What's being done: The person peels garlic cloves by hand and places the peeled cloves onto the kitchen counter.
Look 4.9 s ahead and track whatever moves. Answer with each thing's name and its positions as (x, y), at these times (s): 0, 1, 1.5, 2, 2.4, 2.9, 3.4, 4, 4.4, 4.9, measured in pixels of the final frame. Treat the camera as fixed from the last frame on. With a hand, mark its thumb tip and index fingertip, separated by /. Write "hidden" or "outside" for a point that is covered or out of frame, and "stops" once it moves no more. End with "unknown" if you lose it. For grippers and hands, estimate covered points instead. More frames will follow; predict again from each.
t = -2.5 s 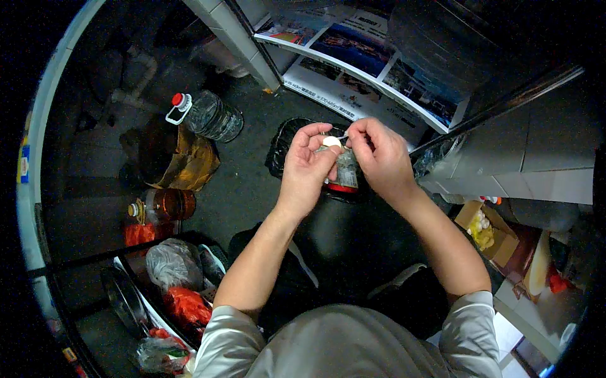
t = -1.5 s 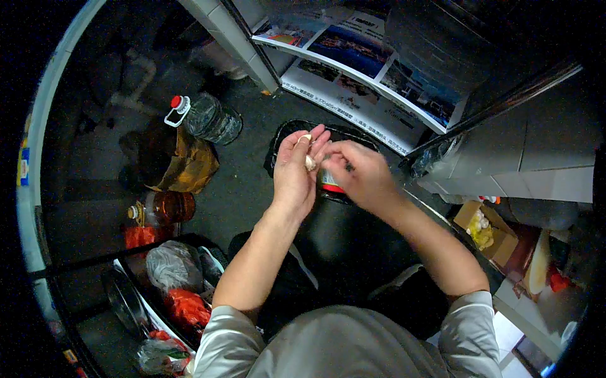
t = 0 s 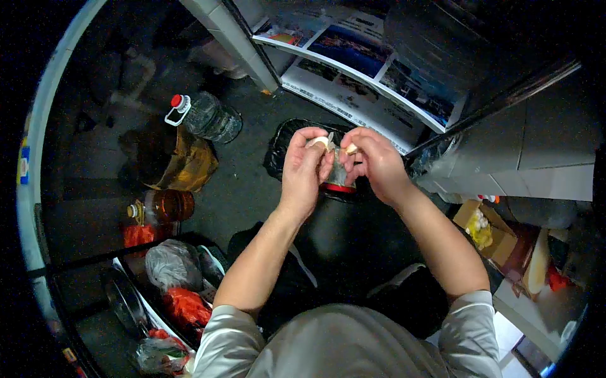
garlic clove: (320, 142) (321, 169) hidden hidden hidden hidden hidden hidden hidden hidden
garlic clove: (351, 148) (332, 150) (309, 135) (325, 144) (337, 151) (338, 151) (341, 156) (319, 139) (320, 140) (335, 140)
left hand: (323, 141)/(325, 134) (323, 139)/(331, 145) (304, 130)/(312, 131) (330, 143)/(338, 139) (339, 158)/(337, 145) (341, 155)/(336, 146) (339, 159)/(340, 146) (324, 140)/(328, 128) (325, 141)/(327, 125) (333, 142)/(337, 142)
right hand: (351, 134)/(342, 144) (339, 152)/(344, 158) (345, 160)/(349, 158) (336, 147)/(336, 153) (343, 152)/(347, 156) (345, 149)/(345, 155) (347, 150)/(349, 155) (364, 140)/(364, 143) (353, 149)/(353, 149) (344, 146)/(344, 141)

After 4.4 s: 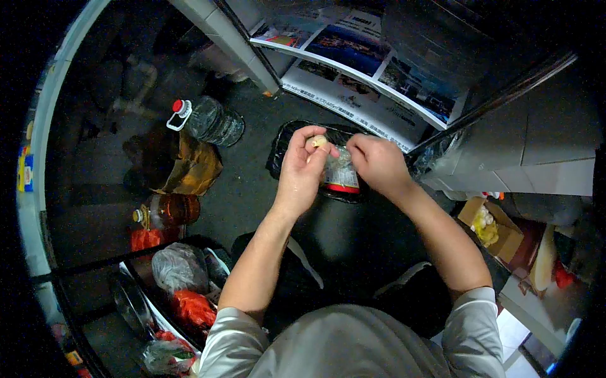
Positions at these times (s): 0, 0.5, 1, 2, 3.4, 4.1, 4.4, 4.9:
garlic clove: (319, 142) (334, 141) (331, 145) (333, 146) (329, 146) (330, 147) (328, 141) (325, 141)
left hand: (324, 142)/(326, 126) (332, 143)/(336, 142) (329, 142)/(332, 143) (325, 140)/(333, 145) (322, 140)/(333, 141) (328, 142)/(338, 143) (332, 143)/(340, 140) (329, 143)/(334, 129)
right hand: (353, 149)/(353, 150) (342, 146)/(343, 141) (343, 151)/(344, 151) (349, 142)/(353, 144) (338, 151)/(340, 148) (338, 150)/(345, 152) (343, 148)/(348, 149) (361, 135)/(366, 138)

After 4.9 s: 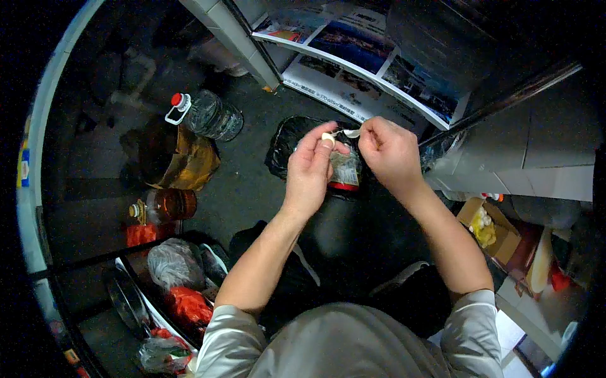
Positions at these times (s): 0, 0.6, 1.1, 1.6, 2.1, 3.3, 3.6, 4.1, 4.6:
left hand: (332, 140)/(337, 126) (318, 134)/(324, 134) (325, 137)/(329, 139) (328, 136)/(333, 136) (333, 139)/(333, 126) (344, 146)/(346, 135) (324, 134)/(341, 129) (318, 138)/(326, 120) (318, 135)/(338, 126)
right hand: (364, 133)/(369, 135) (348, 146)/(349, 146) (342, 145)/(348, 151) (344, 144)/(351, 149) (367, 130)/(369, 132) (346, 137)/(345, 147) (349, 136)/(348, 143) (348, 151)/(353, 156) (342, 139)/(340, 139)

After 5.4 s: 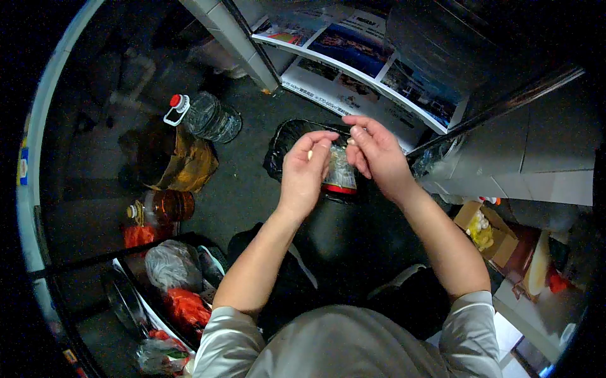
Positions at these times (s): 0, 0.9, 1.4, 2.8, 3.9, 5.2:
garlic clove: (351, 142) (339, 144) (335, 145) (332, 143) (333, 138) (342, 150)
left hand: (330, 143)/(335, 135) (340, 152)/(334, 139) (334, 150)/(335, 135) (333, 149)/(333, 133) (334, 144)/(334, 127) (339, 154)/(340, 140)
right hand: (353, 133)/(342, 123) (347, 136)/(337, 139) (347, 142)/(346, 142) (364, 131)/(364, 133) (343, 139)/(337, 137) (348, 146)/(346, 150)

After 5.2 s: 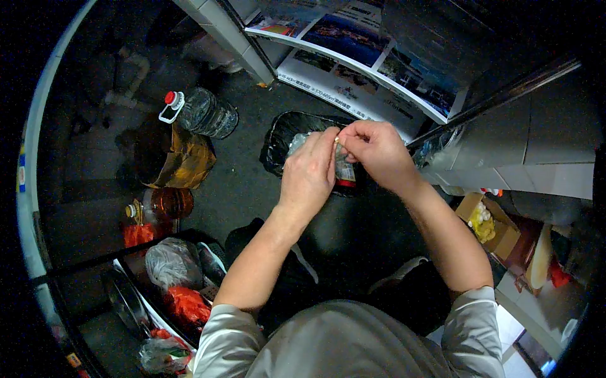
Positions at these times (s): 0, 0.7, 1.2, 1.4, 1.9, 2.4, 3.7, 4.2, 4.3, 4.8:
garlic clove: hidden hidden (301, 146) (310, 151) hidden hidden (310, 151) (311, 154) hidden hidden
garlic clove: (337, 141) (317, 129) (319, 129) (328, 132) (333, 140) (335, 138) (330, 135) (329, 135) (329, 137) (329, 140)
left hand: (334, 146)/(335, 131) (321, 133)/(324, 122) (319, 130)/(321, 116) (331, 134)/(331, 125) (334, 141)/(335, 132) (336, 142)/(337, 128) (333, 140)/(340, 125) (332, 140)/(334, 122) (331, 141)/(330, 122) (330, 143)/(330, 129)
right hand: (344, 137)/(342, 141) (351, 132)/(349, 135) (352, 143)/(352, 144) (348, 129)/(348, 129) (344, 134)/(346, 135) (345, 130)/(348, 128) (340, 129)/(332, 140) (339, 132)/(333, 135) (337, 135)/(333, 135) (338, 138)/(339, 138)

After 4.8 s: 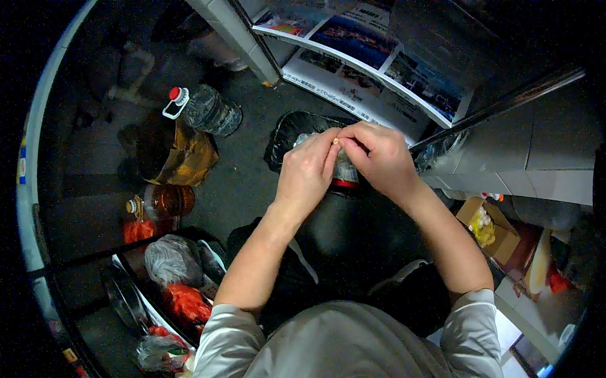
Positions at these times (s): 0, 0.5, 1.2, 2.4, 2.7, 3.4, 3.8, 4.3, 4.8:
garlic clove: hidden hidden hidden (307, 147) (313, 150) (312, 151) (303, 149) (313, 164) (307, 162)
garlic clove: (336, 141) (337, 140) (340, 142) (325, 129) (333, 132) (333, 133) (323, 129) (324, 130) (313, 134)
left hand: (338, 143)/(337, 130) (339, 143)/(339, 129) (341, 145)/(343, 129) (328, 135)/(326, 123) (335, 137)/(335, 125) (336, 139)/(331, 126) (323, 133)/(324, 115) (319, 129)/(333, 114) (305, 123)/(321, 115)
right hand: (346, 139)/(346, 138) (349, 139)/(349, 137) (350, 141)/(347, 135) (352, 152)/(352, 151) (351, 124)/(346, 125) (348, 131)/(349, 132) (360, 124)/(359, 128) (352, 137)/(352, 137) (351, 152)/(353, 148)

